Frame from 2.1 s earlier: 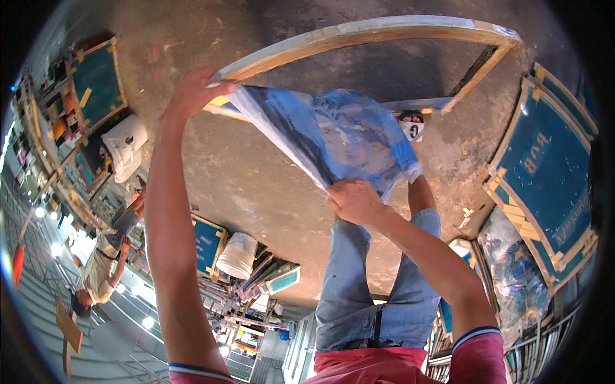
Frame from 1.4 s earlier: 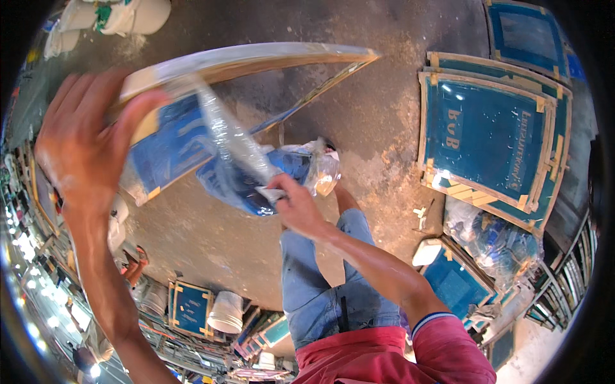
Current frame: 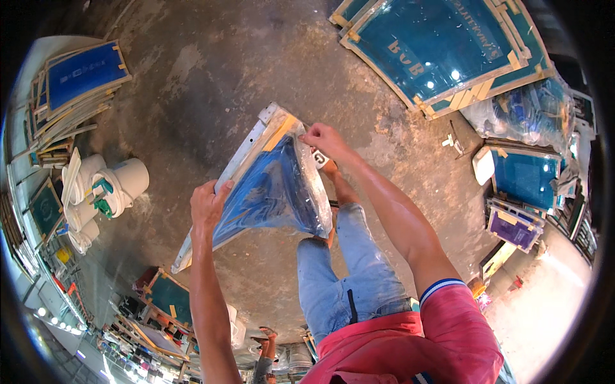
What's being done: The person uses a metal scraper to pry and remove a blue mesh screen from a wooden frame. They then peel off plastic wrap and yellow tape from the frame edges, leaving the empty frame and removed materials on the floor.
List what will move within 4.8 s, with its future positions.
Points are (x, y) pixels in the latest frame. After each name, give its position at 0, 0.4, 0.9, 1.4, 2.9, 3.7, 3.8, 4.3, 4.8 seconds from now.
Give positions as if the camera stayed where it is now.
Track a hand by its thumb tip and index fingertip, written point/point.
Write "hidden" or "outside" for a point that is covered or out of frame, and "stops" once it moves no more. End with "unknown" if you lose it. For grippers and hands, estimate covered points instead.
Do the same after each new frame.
rectangular screen-printing frame: (234, 173) (228, 171) (230, 173) (228, 169) (219, 161) (206, 126) (213, 123) (269, 181) (262, 167)
blue mesh screen: (272, 187) (263, 189) (255, 193) (255, 187) (252, 215) (209, 228) (227, 200) (300, 179) (282, 191)
left hand: (231, 181)/(220, 191) (224, 175)/(215, 186) (227, 178)/(220, 185) (220, 175)/(215, 179) (182, 219)/(185, 220) (182, 228)/(173, 218) (200, 216)/(192, 211) (288, 183)/(262, 183) (270, 155)/(257, 166)
right hand: (300, 134)/(308, 143) (283, 138)/(284, 145) (286, 144)/(286, 147) (267, 129)/(286, 139) (223, 255)/(223, 222) (190, 201)/(192, 198) (232, 149)/(236, 150) (323, 144)/(323, 151) (302, 187)/(305, 200)

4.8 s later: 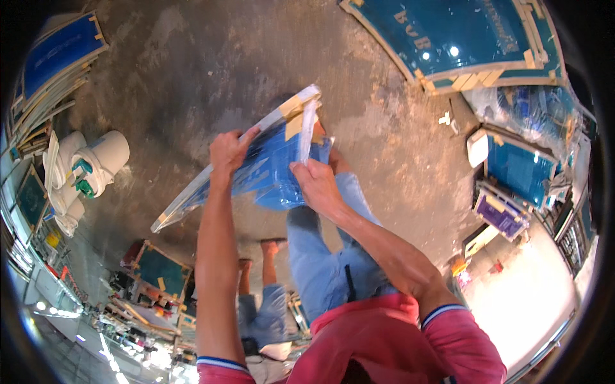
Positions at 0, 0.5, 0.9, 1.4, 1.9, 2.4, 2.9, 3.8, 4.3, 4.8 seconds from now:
rectangular screen-printing frame: (247, 141) (250, 143) (245, 129) (237, 127) (244, 114) (252, 159) (252, 197) (208, 131) (203, 127) (204, 147)
blue mesh screen: (269, 171) (283, 152) (271, 138) (261, 132) (251, 146) (222, 192) (227, 268) (195, 204) (196, 206) (205, 240)
thin metal scraper: hidden hidden hidden hidden hidden hidden hidden (196, 163) (183, 162) hidden
left hand: (257, 129)/(242, 139) (257, 137)/(241, 148) (241, 126)/(228, 137) (240, 120)/(227, 133) (243, 103)/(233, 116) (176, 222)/(174, 212) (198, 235)/(193, 228) (201, 162)/(198, 165) (185, 171)/(188, 175) (186, 257)/(190, 258)
right hand: (292, 168)/(294, 180) (310, 110)/(330, 94) (301, 108)/(317, 87) (289, 96)/(292, 102) (227, 164)/(237, 162) (204, 235)/(215, 234) (208, 345)/(209, 341) (245, 114)/(219, 100) (234, 112)/(228, 97) (226, 123)/(219, 111)

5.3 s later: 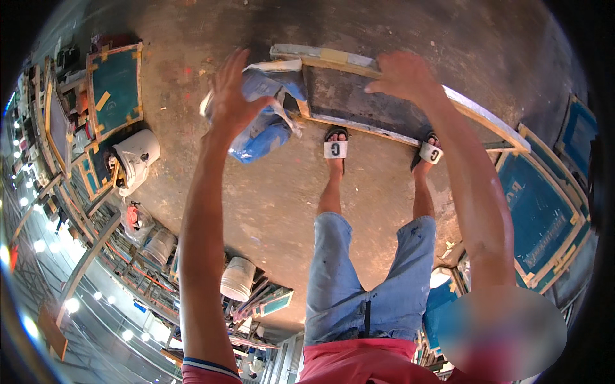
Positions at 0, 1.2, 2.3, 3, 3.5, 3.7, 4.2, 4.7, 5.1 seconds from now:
rectangular screen-printing frame: (404, 82) (393, 105) (371, 106) (379, 121) (378, 135) (395, 131) (392, 86) (346, 84) (359, 113)
blue mesh screen: (259, 115) (268, 119) (302, 139) (294, 140) (279, 146) (267, 137) (253, 113) stops
thin metal scraper: hidden hidden (338, 121) (345, 124) (327, 150) (305, 137) (306, 78) (270, 124) (268, 154)
left hand: (264, 89)/(247, 54) (271, 102)/(277, 99) (321, 115)/(327, 110) (321, 121)/(320, 125) (298, 136)/(301, 138) (292, 123)/(284, 125) (314, 86)/(300, 94) (270, 119)/(259, 129) (271, 161)/(258, 151)
right hand: (367, 87)/(383, 66) (336, 107)/(362, 94) (358, 115)/(387, 103) (369, 127)/(393, 115) (367, 143)/(388, 131) (370, 131)/(392, 121) (372, 98)/(401, 86) (330, 100)/(351, 77) (334, 129)/(353, 105)

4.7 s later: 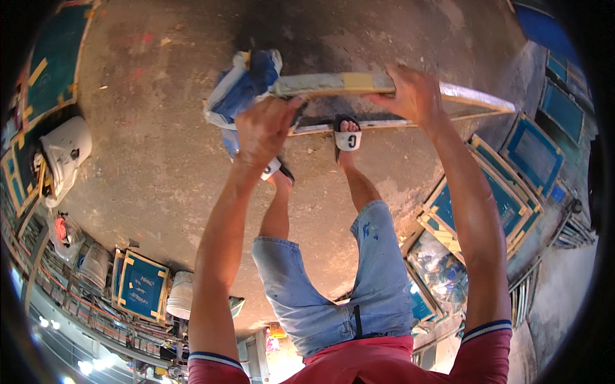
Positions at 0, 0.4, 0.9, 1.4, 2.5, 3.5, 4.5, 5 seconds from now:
rectangular screen-printing frame: (389, 86) (398, 119) (413, 125) (417, 128) (391, 224) (394, 228) (385, 223) (393, 216)
blue mesh screen: (240, 94) (242, 98) (242, 98) (242, 98) (241, 130) (249, 157) (254, 163) (253, 142)
thin metal scraper: (298, 113) (302, 153) (287, 144) hidden hidden hidden hidden hidden
left hand: (297, 106)/(280, 118) (303, 162)/(289, 148) (299, 134)/(295, 130) (304, 132)/(302, 134) (281, 229)/(276, 221) (317, 259)/(311, 245) (325, 252)/(315, 240) (332, 240)/(314, 221)
right hand: (368, 99)/(394, 80) (367, 131)/(392, 110) (357, 136)/(380, 120) (349, 138)/(365, 116) (364, 241)/(366, 225) (335, 252)/(319, 252) (333, 246)/(327, 238) (336, 228)/(332, 221)

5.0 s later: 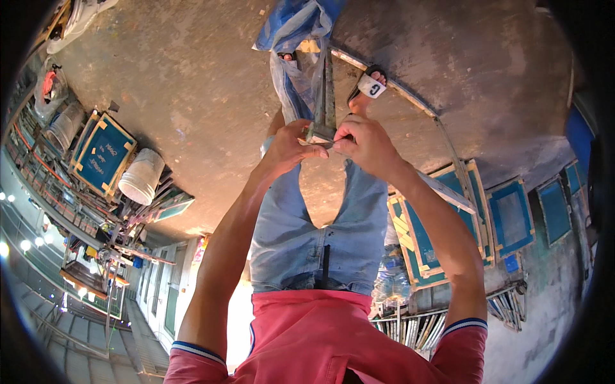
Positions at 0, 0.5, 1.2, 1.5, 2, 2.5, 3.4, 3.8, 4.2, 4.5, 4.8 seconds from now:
rectangular screen-printing frame: (394, 163) (411, 127) (424, 142) (425, 144) (418, 147) (462, 72) (467, 26) (480, 34) (471, 22) stops
blue mesh screen: (296, 38) (297, 19) (313, 19) (312, 22) (308, 26) outside outside outside outside outside outside
thin metal scraper: hidden hidden hidden hidden hidden (403, 33) outside outside outside outside hidden
left hand: (328, 156)/(317, 132) (367, 108)/(336, 107) (355, 117)/(332, 115) (357, 114)/(331, 116) (347, 123)/(340, 115) (406, 38)/(382, 37) outside outside outside outside outside
right hand: (340, 145)/(339, 137) (377, 100)/(378, 87) (376, 111)/(373, 103) (374, 101)/(375, 99) (382, 127)/(387, 103) (412, 42)/(431, 22) outside outside outside outside outside

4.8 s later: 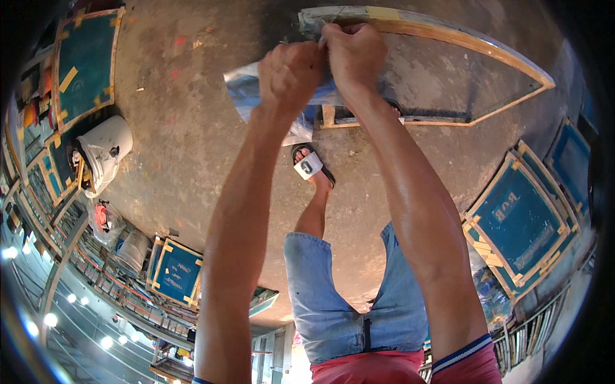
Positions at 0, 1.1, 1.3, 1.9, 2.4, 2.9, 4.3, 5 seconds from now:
rectangular screen-printing frame: (428, 29) (437, 49) (442, 59) (445, 133) (444, 186) (442, 209) (434, 221) (438, 215)
blue mesh screen: (264, 98) (265, 88) (267, 89) (279, 101) (296, 117) (296, 129) (300, 134) (301, 135)
left hand: (326, 47)/(313, 58) (332, 80)/(320, 94) (335, 94)/(326, 105) (350, 173)/(343, 167) (340, 215)/(336, 215) (338, 233)/(329, 234) (339, 244)/(337, 241) (343, 238)/(337, 235)
right hand: (331, 29)/(336, 38) (338, 41)/(340, 51) (340, 56)/(343, 68) (352, 142)/(356, 148) (361, 207)/(361, 208) (367, 237)/(363, 236) (354, 240)/(355, 243) (380, 237)/(380, 241)

